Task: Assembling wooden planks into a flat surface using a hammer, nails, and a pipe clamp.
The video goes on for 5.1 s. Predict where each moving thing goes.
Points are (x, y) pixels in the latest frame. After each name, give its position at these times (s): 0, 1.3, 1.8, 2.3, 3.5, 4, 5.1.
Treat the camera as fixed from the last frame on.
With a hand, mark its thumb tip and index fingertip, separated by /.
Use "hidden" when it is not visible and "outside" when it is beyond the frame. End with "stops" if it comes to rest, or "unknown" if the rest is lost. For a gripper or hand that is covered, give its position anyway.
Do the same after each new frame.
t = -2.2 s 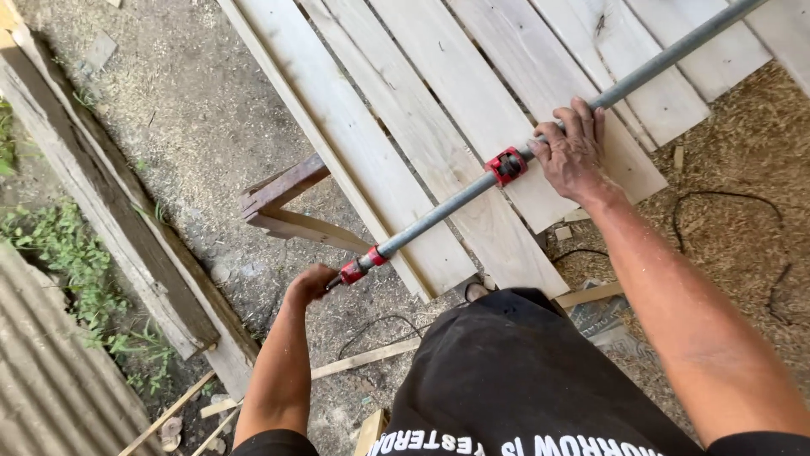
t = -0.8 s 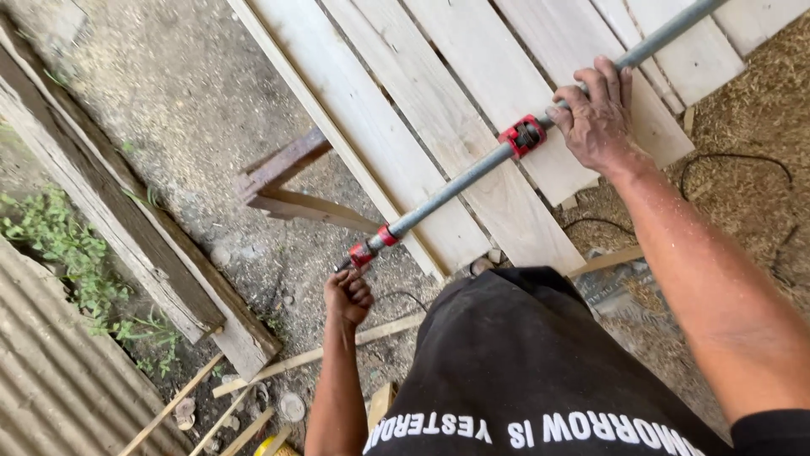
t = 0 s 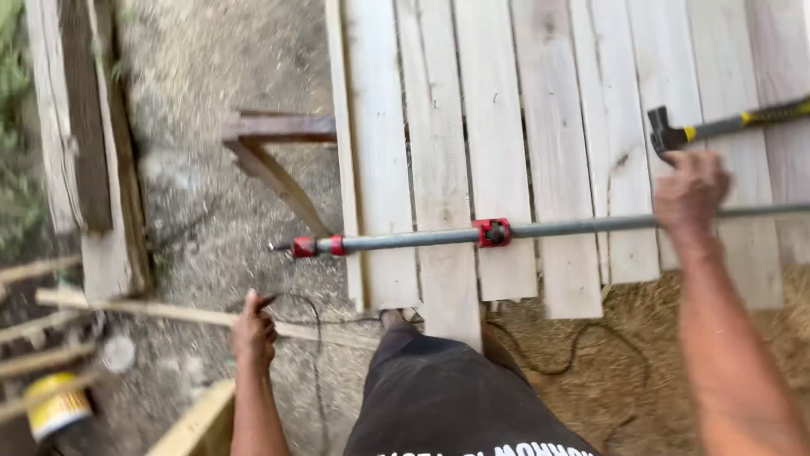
claw hammer with yellow and black handle: (734, 123) (619, 48) (484, 31) (430, 45) outside (669, 51) (692, 147)
left hand: (251, 293)/(273, 299) (378, 197)/(381, 204) (365, 188)/(371, 202) (361, 189)/(364, 200) (357, 173)/(355, 180) (356, 160)/(353, 164) (366, 225)/(375, 236)
right hand: (672, 177)/(667, 162) (619, 89)/(621, 93) (507, 84)/(494, 102) (471, 90)/(471, 111) (615, 54)/(596, 87) (671, 108)/(642, 132) (679, 195)/(650, 210)

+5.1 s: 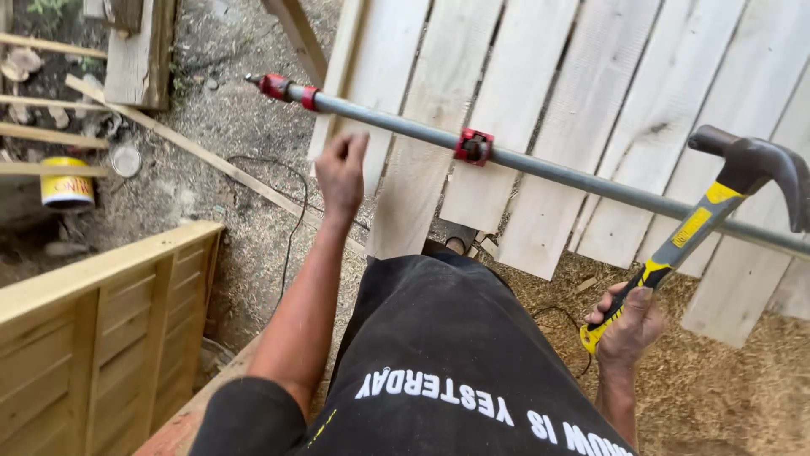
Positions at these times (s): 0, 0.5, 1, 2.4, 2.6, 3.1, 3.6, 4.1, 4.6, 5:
claw hammer with yellow and black handle: (681, 241) (607, 202) (614, 186) (683, 41) (674, 32) (665, 35) outside outside (636, 60) (633, 76)
left hand: (359, 134)/(363, 151) (411, 239)/(403, 256) (408, 235)/(400, 258) (444, 231)/(455, 253) (444, 219)/(455, 246) (451, 221)/(459, 247) (454, 227)/(462, 251) (448, 227)/(457, 255) (458, 220)/(465, 252) (438, 268)/(446, 287)
right hand: (647, 289)/(616, 290) (583, 261)/(563, 269) (599, 246)/(569, 257) (705, 103)/(667, 135) (698, 93)/(664, 124) (688, 88)/(659, 121) (714, 57)/(676, 74) (746, 37)/(695, 60) (654, 95)/(646, 131) (650, 78)/(644, 118)

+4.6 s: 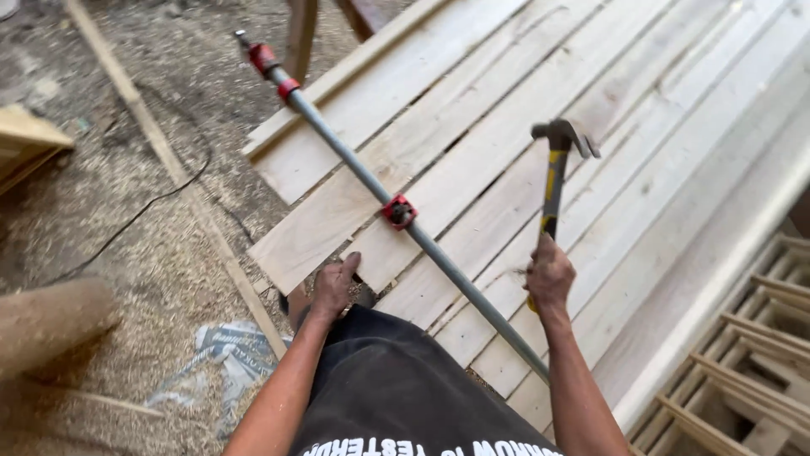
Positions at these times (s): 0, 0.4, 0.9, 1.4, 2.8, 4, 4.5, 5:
claw hammer with yellow and black handle: (552, 205) (546, 215) (589, 234) (589, 234) (589, 234) (589, 234) (557, 238) (576, 241)
left hand: (357, 256)/(349, 286) (318, 289)/(317, 309) (184, 253)/(199, 249) (233, 34)/(249, 37) (286, 200)/(306, 200) (356, 277)/(364, 265) (263, 238)/(269, 233) (312, 203)/(314, 201)
right hand: (550, 240)/(534, 263) (555, 224)/(538, 251) (441, 263)/(435, 272) (361, 283)/(355, 293) (323, 233)/(328, 235) (387, 269)/(392, 278) (534, 266)/(561, 264) (546, 272)/(539, 280)

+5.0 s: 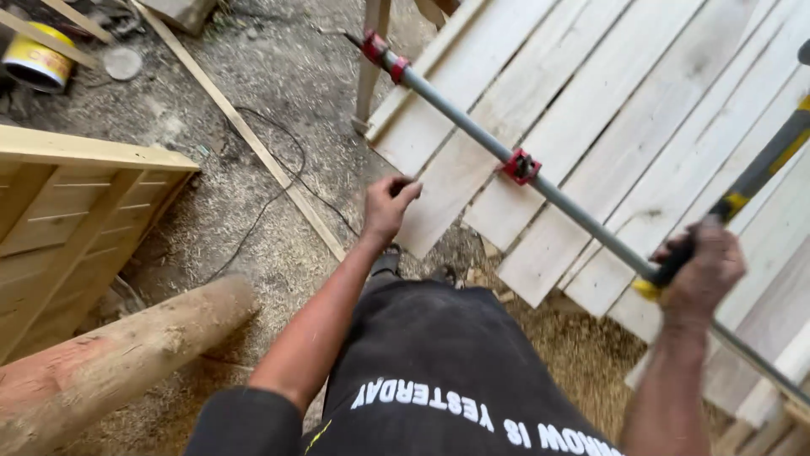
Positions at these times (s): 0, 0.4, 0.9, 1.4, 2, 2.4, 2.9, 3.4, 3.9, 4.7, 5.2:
claw hammer with yellow and black handle: (749, 181) (541, 217) (466, 193) (460, 191) (475, 177) (476, 196) (481, 199) (516, 214) (526, 218) (547, 230) (526, 232)
left hand: (417, 186)/(417, 183) (438, 152)/(436, 153) (439, 159)/(441, 158) (395, 177)/(379, 202) (403, 178)/(385, 202) (405, 180)/(400, 188) (432, 217)/(448, 209) (454, 249)/(483, 222) (467, 251)/(465, 250) (489, 175)/(491, 174) (483, 177)/(487, 177)
right hand: (706, 220)/(693, 229) (530, 249)/(525, 240) (474, 228)/(478, 238) (478, 213)/(480, 228) (474, 214)/(480, 227) (470, 225)/(473, 224) (452, 226)/(465, 233) (471, 245)/(480, 252) (483, 243)/(491, 249) (510, 265)/(508, 271) (494, 261)/(494, 269)

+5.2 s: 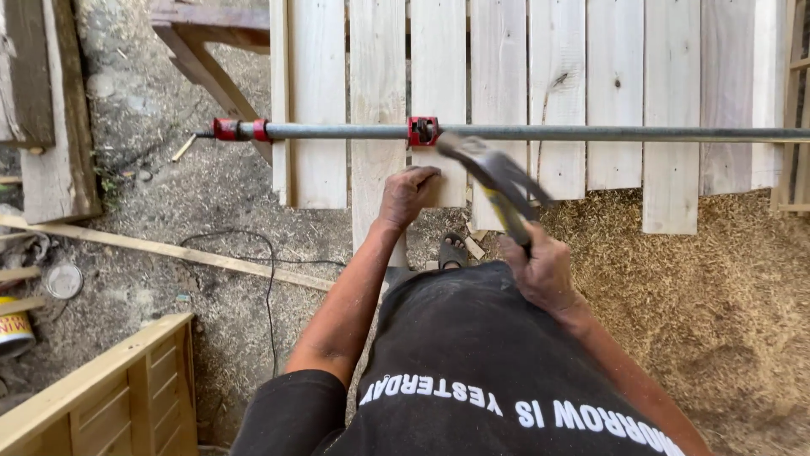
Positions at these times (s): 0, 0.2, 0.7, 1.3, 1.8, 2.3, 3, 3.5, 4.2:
pipe clamp with red jaws: (487, 133) (487, 133) (487, 133) (487, 133) (487, 133) (487, 133) (441, 191) (445, 178) (451, 157)
claw hammer with yellow and black handle: (509, 213) (525, 224) (536, 210) (481, 211) (556, 98) (431, 93) stops
left hand: (436, 177)/(438, 173) (393, 183)/(396, 179) (374, 210)/(374, 206) (380, 211)/(381, 205) (322, 263)/(327, 253) (242, 222)/(214, 215) (205, 158)/(206, 173) unknown
right hand: (504, 240)/(510, 243) (514, 234)/(514, 236) (516, 232)/(514, 233) (491, 237)/(501, 250) (541, 118)/(564, 108) (418, 133)/(439, 119) (379, 180)/(401, 177) (351, 211)/(383, 206) (423, 306)/(437, 309)

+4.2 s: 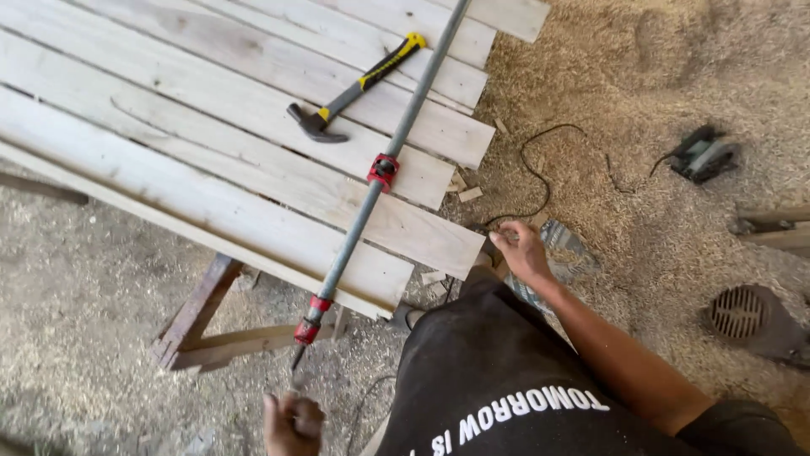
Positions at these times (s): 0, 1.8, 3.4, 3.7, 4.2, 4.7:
pipe clamp with red jaws: (405, 125) outside outside outside outside outside
left hand: (265, 392)/(302, 377) (361, 158)/(341, 163) outside outside unknown
right hand: (494, 237)/(504, 229) outside outside outside outside outside

